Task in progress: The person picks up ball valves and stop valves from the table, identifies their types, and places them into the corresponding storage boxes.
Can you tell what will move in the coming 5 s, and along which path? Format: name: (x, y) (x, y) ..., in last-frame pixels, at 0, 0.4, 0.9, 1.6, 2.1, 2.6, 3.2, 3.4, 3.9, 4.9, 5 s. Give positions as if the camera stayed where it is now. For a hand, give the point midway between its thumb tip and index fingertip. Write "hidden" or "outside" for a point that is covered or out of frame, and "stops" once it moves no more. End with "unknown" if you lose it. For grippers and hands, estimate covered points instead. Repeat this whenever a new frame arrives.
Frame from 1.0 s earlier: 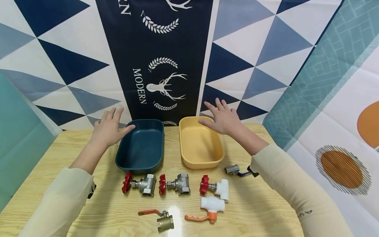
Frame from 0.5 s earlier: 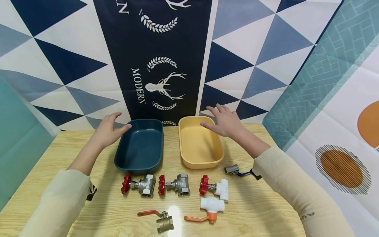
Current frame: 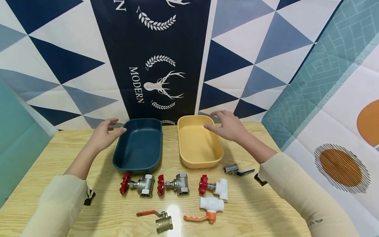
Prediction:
left hand: (127, 123) (129, 128) (130, 132) (127, 138) (125, 142) stops
right hand: (214, 120) (218, 128) (220, 139) (220, 157) (220, 170) (217, 180) (217, 185) stops

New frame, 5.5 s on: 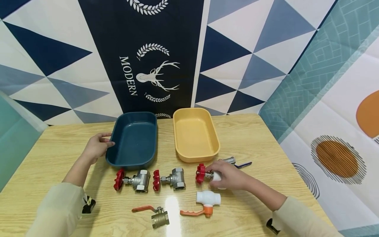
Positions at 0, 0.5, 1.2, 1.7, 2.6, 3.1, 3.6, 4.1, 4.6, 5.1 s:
white stop valve with red handwheel: (213, 176) (212, 174) (209, 171) (207, 168) (199, 162) (196, 162) (192, 158) (187, 153) (182, 150) (180, 147)
right hand: (213, 178) (212, 176) (210, 173) (207, 171) (200, 165) (196, 164) (192, 161) (188, 155) (183, 152) (181, 149)

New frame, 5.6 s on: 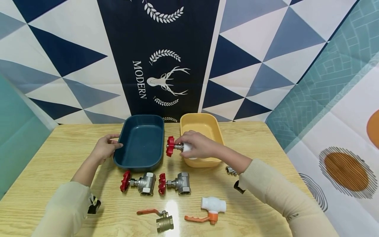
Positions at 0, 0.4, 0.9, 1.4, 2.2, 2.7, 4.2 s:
white stop valve with red handwheel: (183, 147) (179, 144) (176, 142) (176, 139) (172, 136) (170, 133) (159, 127)
right hand: (184, 149) (180, 146) (177, 144) (176, 142) (173, 138) (171, 134) (161, 129)

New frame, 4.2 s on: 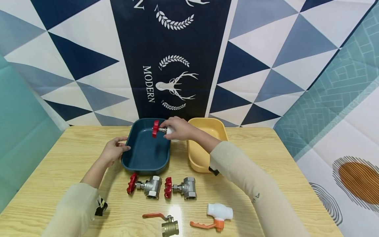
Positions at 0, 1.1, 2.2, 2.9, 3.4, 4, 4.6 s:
white stop valve with red handwheel: (166, 130) (160, 129) (155, 131) (154, 131) stops
right hand: (168, 132) (161, 130) (157, 132) (156, 133) stops

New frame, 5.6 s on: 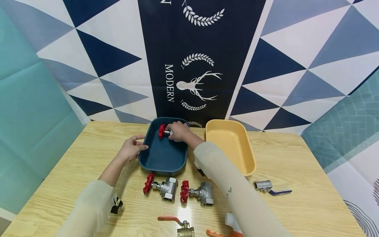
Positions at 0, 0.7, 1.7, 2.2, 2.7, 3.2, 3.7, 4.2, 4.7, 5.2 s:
right hand: (173, 134) (174, 134) (174, 133) (172, 130) (174, 130) (177, 131) (182, 134) (185, 141) (188, 145) (193, 154)

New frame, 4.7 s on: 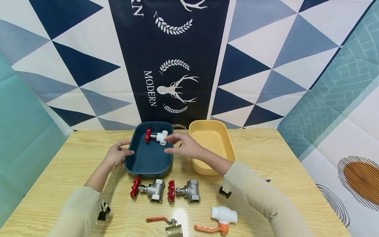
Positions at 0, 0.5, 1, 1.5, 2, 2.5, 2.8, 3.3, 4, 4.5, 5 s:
right hand: (170, 146) (175, 153) (179, 158) (183, 165) (186, 173) (188, 181) (188, 184) (188, 188) (188, 190) (187, 195) (188, 196)

